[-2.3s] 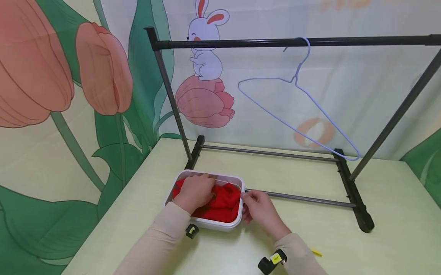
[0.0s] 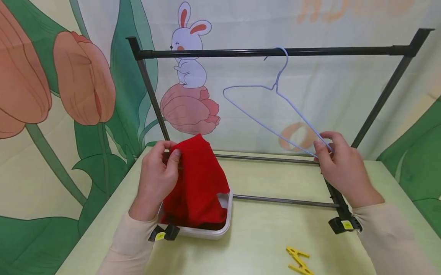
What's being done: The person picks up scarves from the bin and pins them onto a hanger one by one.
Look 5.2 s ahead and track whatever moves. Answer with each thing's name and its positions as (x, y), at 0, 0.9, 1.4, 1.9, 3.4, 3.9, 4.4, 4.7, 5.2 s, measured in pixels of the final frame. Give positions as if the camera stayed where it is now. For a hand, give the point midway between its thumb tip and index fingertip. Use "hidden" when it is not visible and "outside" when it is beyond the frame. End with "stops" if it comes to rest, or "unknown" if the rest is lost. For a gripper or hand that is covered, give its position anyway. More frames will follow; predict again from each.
red fringed scarf: (196, 182) (196, 182) (197, 181) (202, 174) (226, 191) (222, 187) (222, 183) (223, 188) (219, 186)
light blue wire hanger: (277, 109) (288, 97) (277, 123) (254, 151) (243, 160) (241, 158) (239, 156) (237, 153) (237, 153)
left hand: (182, 148) (182, 148) (182, 146) (188, 137) (245, 163) (229, 206) (230, 176) (246, 165) (264, 191)
right hand: (310, 139) (322, 139) (313, 162) (289, 184) (276, 195) (275, 193) (272, 192) (271, 189) (273, 185)

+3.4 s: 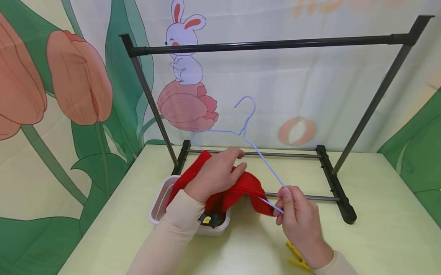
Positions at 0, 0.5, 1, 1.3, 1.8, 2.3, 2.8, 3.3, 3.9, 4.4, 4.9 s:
red fringed scarf: (224, 187) (220, 183) (219, 179) (220, 185) (216, 183) (221, 186) (223, 186) (224, 194) (226, 191) (223, 190) (224, 187)
light blue wire hanger: (241, 157) (238, 154) (236, 152) (234, 150) (234, 149) (235, 149) (235, 148) (237, 149) (238, 147) stops
left hand: (243, 159) (227, 203) (227, 172) (243, 161) (261, 187) (237, 201) (250, 201) (203, 162) (200, 141) (188, 134) (195, 142)
right hand: (274, 191) (273, 189) (270, 187) (268, 185) (270, 181) (270, 180) (271, 178) (277, 180) (280, 181) (286, 181) (285, 179)

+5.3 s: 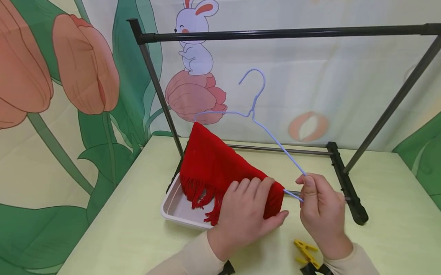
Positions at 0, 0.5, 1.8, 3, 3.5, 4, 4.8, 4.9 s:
red fringed scarf: (224, 173) (226, 173) (234, 178) (264, 176) (288, 171) (316, 177) (321, 196) (321, 198)
light blue wire hanger: (249, 140) (243, 134) (247, 133) (278, 113) (310, 105) (339, 108) (332, 130) (330, 132)
left hand: (271, 189) (275, 183) (280, 203) (248, 195) (250, 196) (251, 196) (235, 125) (237, 131)
right hand: (293, 176) (286, 169) (289, 166) (334, 150) (370, 143) (406, 149) (400, 161) (399, 161)

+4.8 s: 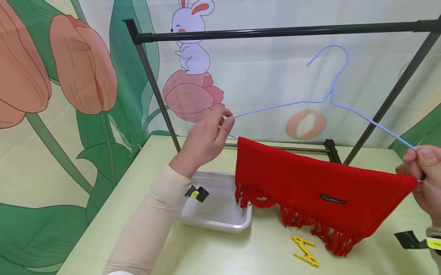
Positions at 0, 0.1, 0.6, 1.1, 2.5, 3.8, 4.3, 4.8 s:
red fringed scarf: (317, 191) (316, 193) (314, 196) (308, 194) stops
light blue wire hanger: (327, 126) (325, 127) (319, 134) (316, 133) (311, 136) (314, 141) (317, 143) (318, 141)
yellow clothespin: (307, 259) (307, 259) (307, 259) (307, 259) (303, 250) (274, 198) (249, 156) (243, 154)
left hand: (232, 123) (234, 128) (241, 137) (240, 140) (238, 145) (239, 147) (241, 147) (242, 145)
right hand: (393, 155) (392, 155) (382, 152) (363, 190) (288, 245) (270, 185) (251, 145) (245, 142)

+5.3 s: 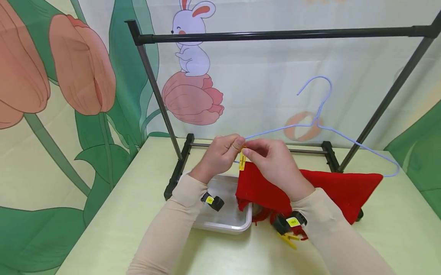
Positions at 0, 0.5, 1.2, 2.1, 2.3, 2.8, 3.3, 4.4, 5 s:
light blue wire hanger: (316, 143) (310, 139) (306, 137) (305, 138) (304, 138) (306, 138) (309, 139) (308, 139) (311, 147)
yellow clothespin: (289, 239) (289, 239) (288, 236) (347, 191) (369, 174) (383, 162) (378, 164) (385, 164) (393, 177)
right hand: (242, 147) (277, 200) (289, 238) (342, 180) (361, 165) (372, 152) (368, 155) (379, 155) (372, 170)

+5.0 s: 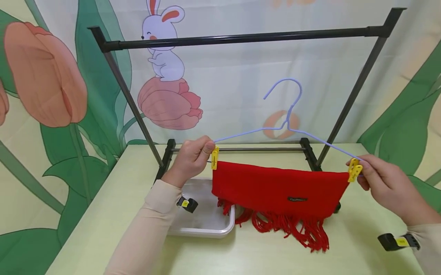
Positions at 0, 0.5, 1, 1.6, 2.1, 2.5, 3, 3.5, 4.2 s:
red fringed scarf: (277, 197) (279, 200) (288, 189) (300, 165) (292, 145) (283, 146) (280, 146) (268, 146) (259, 154)
light blue wire hanger: (285, 145) (285, 148) (296, 133) (307, 101) (295, 78) (284, 77) (277, 79) (264, 81) (249, 97)
yellow clothespin: (215, 158) (216, 160) (229, 138) (237, 111) (229, 89) (224, 90) (221, 90) (213, 91) (207, 106)
yellow clothespin: (354, 170) (357, 178) (374, 172) (394, 143) (374, 118) (359, 115) (352, 114) (333, 116) (310, 129)
left hand: (214, 150) (210, 149) (196, 151) (195, 166) (186, 159) (157, 136) (155, 131) stops
right hand: (342, 164) (342, 164) (361, 156) (381, 126) (364, 103) (349, 100) (343, 100) (325, 102) (303, 116)

